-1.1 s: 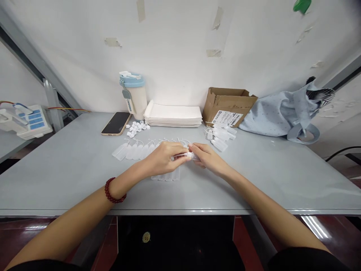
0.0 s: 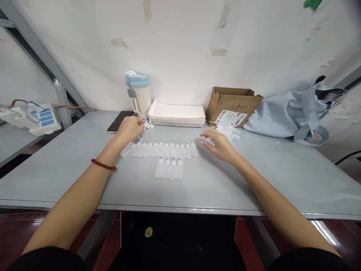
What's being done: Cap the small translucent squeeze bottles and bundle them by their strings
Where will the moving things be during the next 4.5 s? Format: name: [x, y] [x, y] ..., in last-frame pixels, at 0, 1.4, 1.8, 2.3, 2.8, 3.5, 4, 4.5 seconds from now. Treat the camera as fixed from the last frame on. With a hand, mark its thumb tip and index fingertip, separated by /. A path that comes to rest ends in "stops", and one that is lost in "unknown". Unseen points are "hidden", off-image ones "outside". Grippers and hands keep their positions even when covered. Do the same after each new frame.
translucent squeeze bottle: [194, 151] [195, 150] [201, 141] [193, 144] [191, 150] [193, 153] stops
small white bottle cap: hidden [154, 128] [178, 134] [187, 140] [188, 146] stops
left hand: [143, 125]/[144, 124] [155, 129]/[158, 128] [179, 135]/[179, 133] [189, 140]/[189, 138] [191, 146]/[188, 143] [190, 151]/[189, 146] [191, 151]/[190, 149] [193, 148]/[189, 154]
right hand: [203, 142]/[200, 138] [193, 157]/[192, 144] [201, 150]/[199, 133] [191, 151]/[190, 139] [189, 154]/[187, 145] [189, 150]/[193, 146] [189, 150]/[193, 150] [190, 148]/[194, 150]

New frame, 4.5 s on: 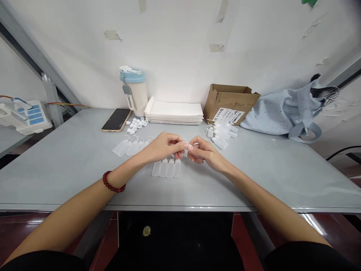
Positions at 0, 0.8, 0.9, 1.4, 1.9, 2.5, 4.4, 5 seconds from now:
translucent squeeze bottle: [192, 150] [191, 152] [193, 151] [192, 144] [192, 143] [194, 142] hidden hidden
translucent squeeze bottle: [186, 151] [186, 151] [186, 151] [186, 151] [186, 151] [186, 151] [187, 149] [195, 140]
small white bottle cap: hidden hidden hidden hidden hidden hidden [142, 124] [183, 136]
left hand: [191, 146]/[187, 152] [191, 148]/[189, 153] [189, 145]/[186, 150] [189, 141]/[185, 144] [187, 142]/[184, 143] [188, 143]/[186, 148] [144, 127]/[137, 131] [186, 135]/[187, 134]
right hand: [188, 146]/[192, 148] [187, 155]/[188, 146] [186, 154]/[188, 145] [191, 142]/[191, 148] [191, 141]/[189, 148] [193, 142]/[190, 144] [182, 161]/[183, 140] [190, 148]/[191, 130]

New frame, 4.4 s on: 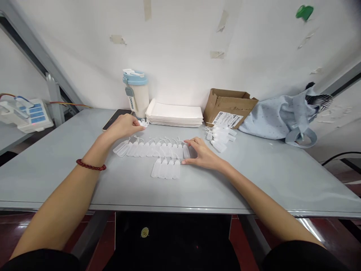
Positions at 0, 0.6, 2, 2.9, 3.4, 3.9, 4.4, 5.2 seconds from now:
translucent squeeze bottle: [186, 151] [194, 142] [189, 147] [189, 149] [187, 149] [187, 151] stops
small white bottle cap: [143, 125] [183, 138] [185, 142] [183, 144] [183, 145] [182, 147] [184, 148] [182, 150]
left hand: [145, 129]/[138, 132] [186, 137]/[187, 136] [187, 139]/[182, 138] [185, 145]/[186, 146] [188, 143]/[176, 153] [185, 146]/[173, 158] [186, 147]/[185, 153] [185, 150]/[179, 160]
right hand: [181, 163]/[182, 142] [189, 150]/[191, 133] [186, 152]/[187, 141] [185, 153]/[187, 144] [187, 154]/[185, 143] [185, 156]/[183, 145] stops

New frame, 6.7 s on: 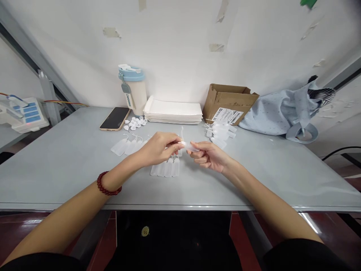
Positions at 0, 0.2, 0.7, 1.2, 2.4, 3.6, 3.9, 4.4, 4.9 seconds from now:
translucent squeeze bottle: [191, 147] [191, 146] [189, 145] [228, 119] hidden hidden hidden hidden hidden
translucent squeeze bottle: [176, 168] [176, 168] [176, 168] [176, 168] [176, 168] [177, 166] [179, 156] stops
small white bottle cap: [183, 144] [182, 143] [183, 143] [222, 117] hidden hidden hidden hidden hidden
small white bottle cap: hidden hidden hidden hidden hidden [136, 123] [141, 117] [170, 131] [168, 131]
left hand: [184, 145]/[180, 152] [184, 146]/[182, 149] [186, 145]/[181, 154] [148, 118]/[149, 121] [138, 131]/[135, 132] [140, 128]/[142, 127] [143, 120]/[144, 119] [173, 134]/[169, 130] [172, 132]/[167, 131]
right hand: [190, 142]/[191, 153] [189, 141]/[190, 154] [188, 144]/[192, 154] [225, 118]/[225, 125] [173, 171]/[173, 155] [175, 177]/[175, 159] [177, 166]/[178, 148] [181, 163]/[181, 144] [179, 165]/[179, 150]

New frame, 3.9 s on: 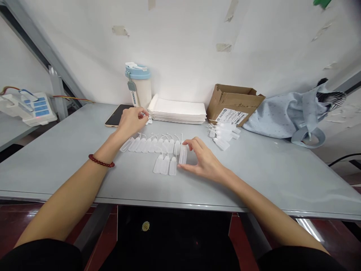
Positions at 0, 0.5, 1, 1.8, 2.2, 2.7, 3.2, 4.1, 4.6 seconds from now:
translucent squeeze bottle: [183, 154] [186, 151] [185, 154] [192, 145] [194, 146] [192, 148] [197, 152] [194, 151] [194, 149]
small white bottle cap: [146, 114] [174, 130] [172, 129] [183, 135] [187, 138] [189, 143] [191, 145] stops
left hand: [148, 118]/[149, 117] [177, 133]/[173, 129] [176, 131]/[171, 129] [185, 137]/[184, 132] [188, 138]/[187, 135] [190, 145]/[187, 141] [190, 146]/[190, 149] [192, 150]/[193, 150] [193, 146]/[190, 147]
right hand: [180, 165]/[182, 147] [183, 161]/[184, 143] [181, 163]/[182, 149] [193, 155]/[189, 137] [195, 156]/[189, 139] [194, 158]/[187, 140] [195, 153]/[191, 143] [191, 142]/[196, 156] [191, 141]/[196, 154]

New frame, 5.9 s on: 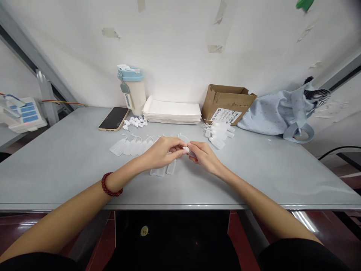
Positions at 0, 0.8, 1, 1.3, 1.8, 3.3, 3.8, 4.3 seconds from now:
translucent squeeze bottle: [191, 152] [194, 158] [191, 152] [190, 153] [195, 161] [216, 130] hidden hidden
small white bottle cap: [187, 149] [190, 155] [188, 152] [187, 153] [192, 160] hidden hidden hidden
left hand: [188, 152]/[189, 151] [189, 158]/[186, 161] [189, 154]/[181, 162] [188, 158]/[178, 167] [190, 163]/[183, 167] [141, 119]/[141, 123] [141, 126]/[141, 122] [142, 128]/[143, 127]
right hand: [188, 144]/[192, 155] [188, 149]/[195, 159] [190, 145]/[197, 155] [188, 149]/[196, 157] [189, 154]/[196, 162] [216, 132]/[213, 125] [219, 134]/[217, 131] [172, 167]/[175, 157]

